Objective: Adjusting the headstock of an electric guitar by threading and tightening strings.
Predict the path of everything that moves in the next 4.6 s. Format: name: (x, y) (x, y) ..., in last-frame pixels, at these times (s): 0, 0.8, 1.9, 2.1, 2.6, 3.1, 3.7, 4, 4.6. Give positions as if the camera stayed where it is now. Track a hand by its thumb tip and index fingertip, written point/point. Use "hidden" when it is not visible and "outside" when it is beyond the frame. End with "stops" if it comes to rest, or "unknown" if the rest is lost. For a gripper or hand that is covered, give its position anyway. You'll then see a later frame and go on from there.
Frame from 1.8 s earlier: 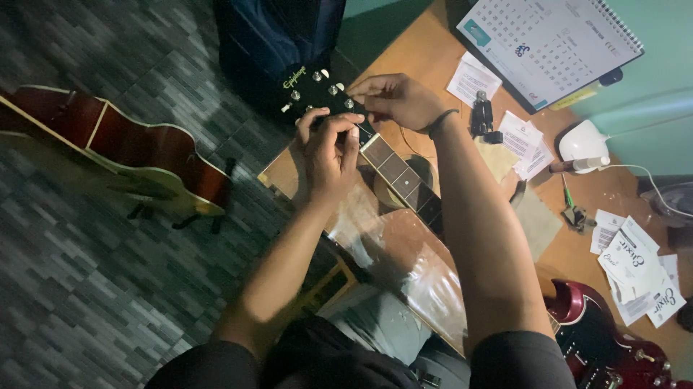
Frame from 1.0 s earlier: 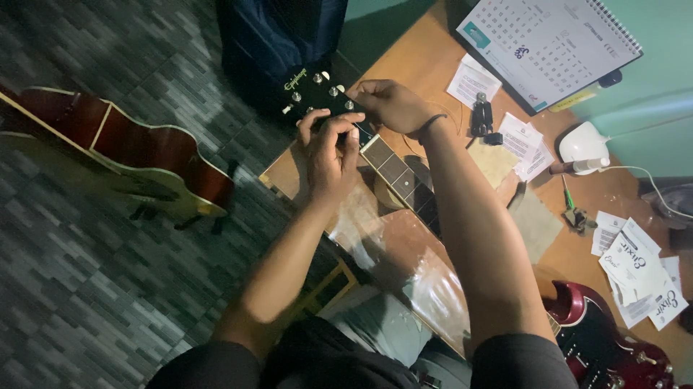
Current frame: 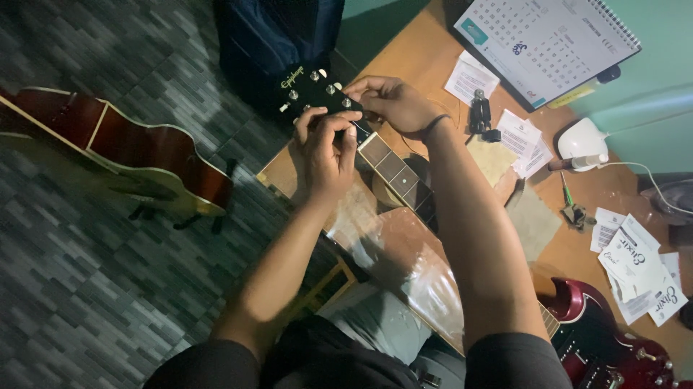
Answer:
left hand: (352, 130)/(356, 129) (351, 129)/(356, 130) (350, 132)/(353, 128) (346, 131)/(352, 126) (341, 128)/(343, 120) (347, 130)/(353, 124) stops
right hand: (358, 103)/(345, 97) (356, 99)/(351, 105) (344, 94)/(344, 99) (360, 101)/(349, 94) (357, 97)/(347, 91) (348, 94)/(348, 97) (362, 103)/(348, 99) (346, 93)/(361, 103) (355, 93)/(348, 99)

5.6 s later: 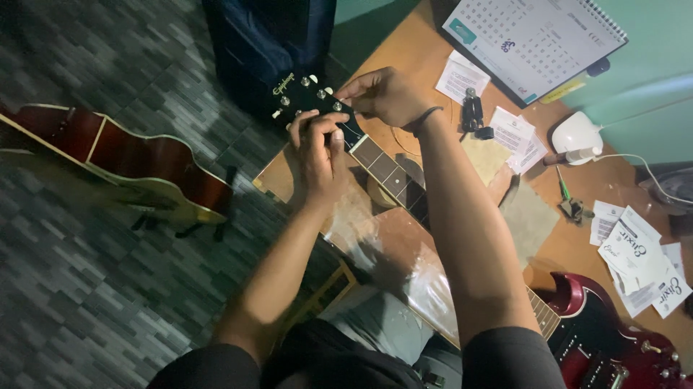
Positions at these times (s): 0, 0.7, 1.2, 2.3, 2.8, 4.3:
thin metal guitar string: (352, 129) (357, 132) (365, 134) (355, 133) stops
left hand: (337, 135)/(342, 125) (345, 138)/(346, 129) (352, 138)/(357, 123) (339, 137)/(346, 132) stops
right hand: (348, 102)/(336, 100) (345, 100)/(342, 104) (343, 99)/(339, 104) (346, 103)/(337, 96) (341, 90)/(347, 104) (349, 109)/(340, 98)

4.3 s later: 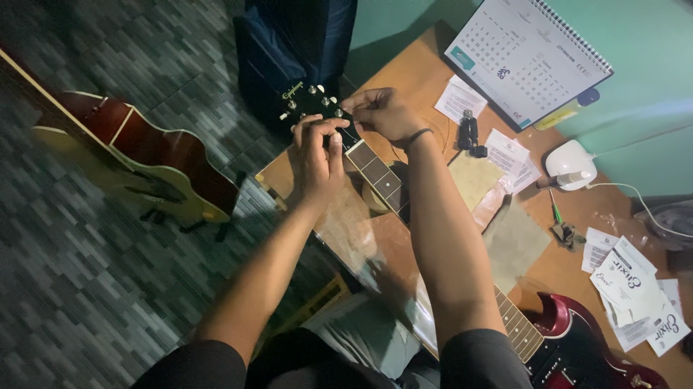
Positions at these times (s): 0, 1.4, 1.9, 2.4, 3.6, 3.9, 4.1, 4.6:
thin metal guitar string: (349, 134) (348, 131) (347, 119) (345, 118) (349, 134) stops
left hand: (332, 136)/(340, 135) (363, 153)/(359, 129) (349, 124)/(341, 112) (351, 128)/(343, 122) (337, 128)/(338, 134) stops

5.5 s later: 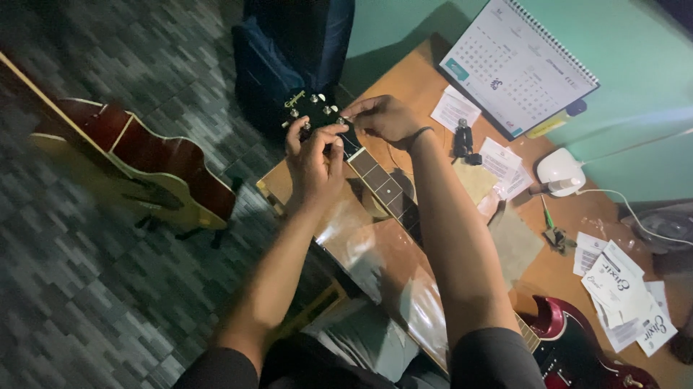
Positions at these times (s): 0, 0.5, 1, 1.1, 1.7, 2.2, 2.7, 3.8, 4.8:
right hand: (355, 123)/(346, 116) (352, 112)/(345, 108) (353, 113)/(346, 109) (348, 110)/(348, 111) (348, 126)/(347, 119) (352, 129)/(343, 116) (346, 119)/(345, 118) stops

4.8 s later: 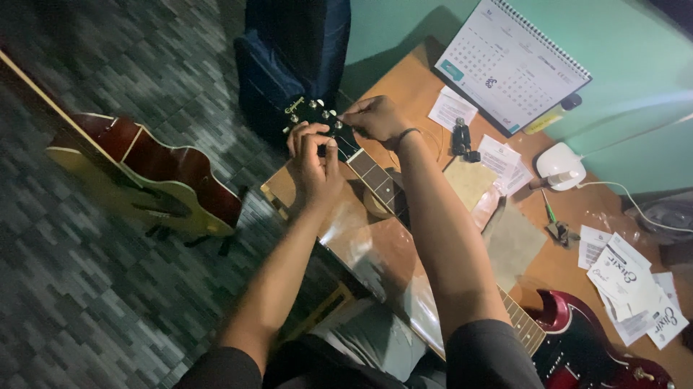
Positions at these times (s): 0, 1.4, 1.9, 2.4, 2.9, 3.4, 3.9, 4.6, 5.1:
right hand: (342, 119)/(344, 118) (349, 119)/(343, 114) (345, 134)/(339, 121) (349, 124)/(346, 127) (346, 116)/(343, 120) (349, 127)/(341, 124) (351, 128)/(348, 130) (344, 116)/(351, 129) (344, 114)/(344, 119)

